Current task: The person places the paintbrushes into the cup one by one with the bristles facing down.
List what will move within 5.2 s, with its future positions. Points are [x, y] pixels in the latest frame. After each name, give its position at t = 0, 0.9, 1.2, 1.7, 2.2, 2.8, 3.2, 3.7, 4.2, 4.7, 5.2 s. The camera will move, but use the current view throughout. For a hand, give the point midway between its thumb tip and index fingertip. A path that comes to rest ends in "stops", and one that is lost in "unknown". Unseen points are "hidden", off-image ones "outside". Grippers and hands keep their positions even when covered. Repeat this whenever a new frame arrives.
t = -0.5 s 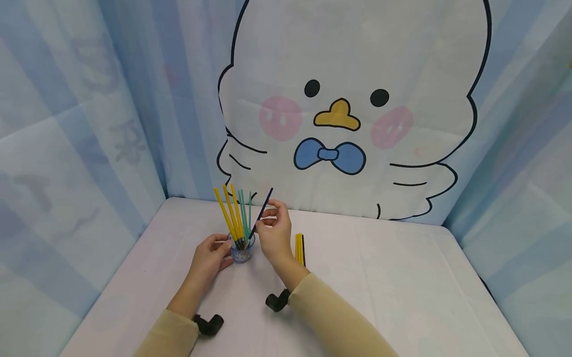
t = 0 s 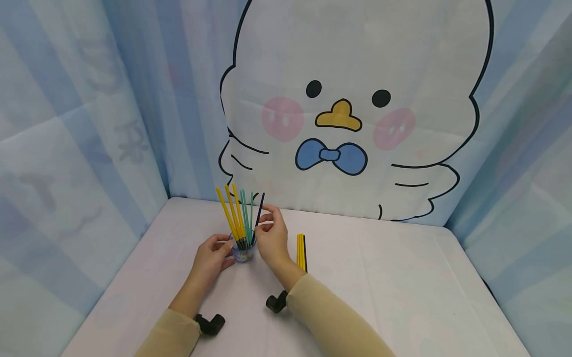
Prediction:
right hand: [262, 215] [268, 220] [272, 222] [286, 228] [298, 231] [308, 239] [310, 244] [309, 249] [309, 251] stops

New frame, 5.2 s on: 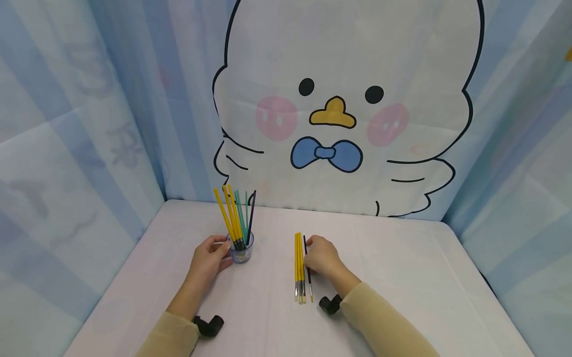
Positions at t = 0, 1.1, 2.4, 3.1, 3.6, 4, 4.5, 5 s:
thin dark purple paintbrush: [308, 268] [306, 258] [274, 218] [259, 223] stops
right hand: [309, 252] [307, 244] [280, 211] [265, 215] [260, 218] [263, 220] [274, 222] [289, 225]

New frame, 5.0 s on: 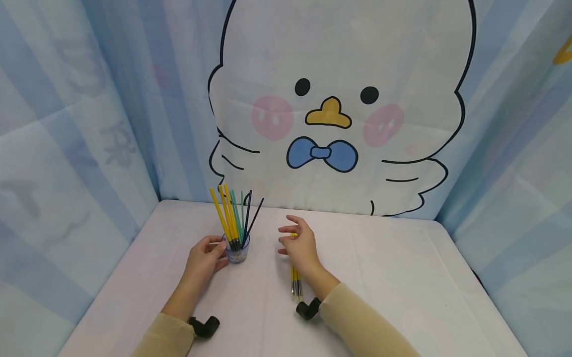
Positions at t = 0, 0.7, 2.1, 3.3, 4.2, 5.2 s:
yellow paintbrush: [299, 276] [299, 276] [298, 267] [303, 267] [285, 248] [270, 222]
right hand: [285, 225] [303, 234] [300, 252] [303, 251] [291, 229] [280, 212]

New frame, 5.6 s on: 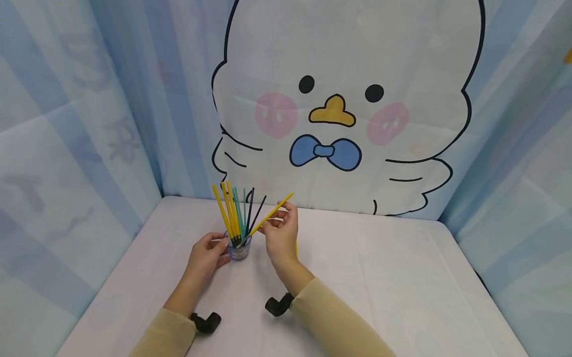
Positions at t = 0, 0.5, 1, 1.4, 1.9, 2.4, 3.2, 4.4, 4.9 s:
right hand: [272, 211] [264, 217] [262, 223] [271, 225] [283, 228] [299, 233] [299, 246] [303, 249] [304, 247]

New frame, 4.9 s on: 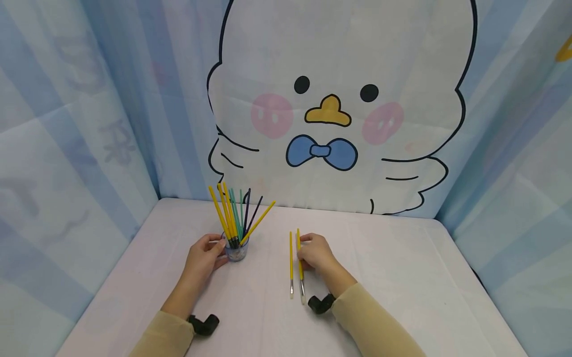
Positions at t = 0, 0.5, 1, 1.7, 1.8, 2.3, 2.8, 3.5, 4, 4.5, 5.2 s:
yellow paintbrush: [300, 266] [298, 259] [289, 249] [276, 232] [275, 231] [263, 225] [256, 230] stops
right hand: [302, 247] [300, 239] [296, 231] [289, 219] [287, 218] [277, 214] [264, 220] [261, 221] [266, 224] [276, 227] [293, 232]

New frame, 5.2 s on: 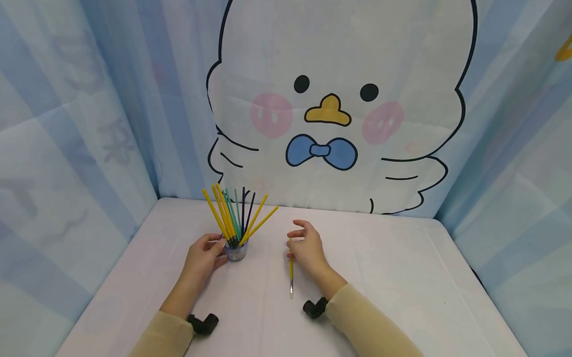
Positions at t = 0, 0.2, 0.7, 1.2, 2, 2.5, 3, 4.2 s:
yellow paintbrush: [291, 266] [291, 266] [291, 266] [291, 265] [294, 263] [279, 257] [269, 245] [252, 231]
right hand: [292, 232] [295, 233] [295, 242] [291, 246] [295, 245] [284, 237] [278, 228] [261, 226]

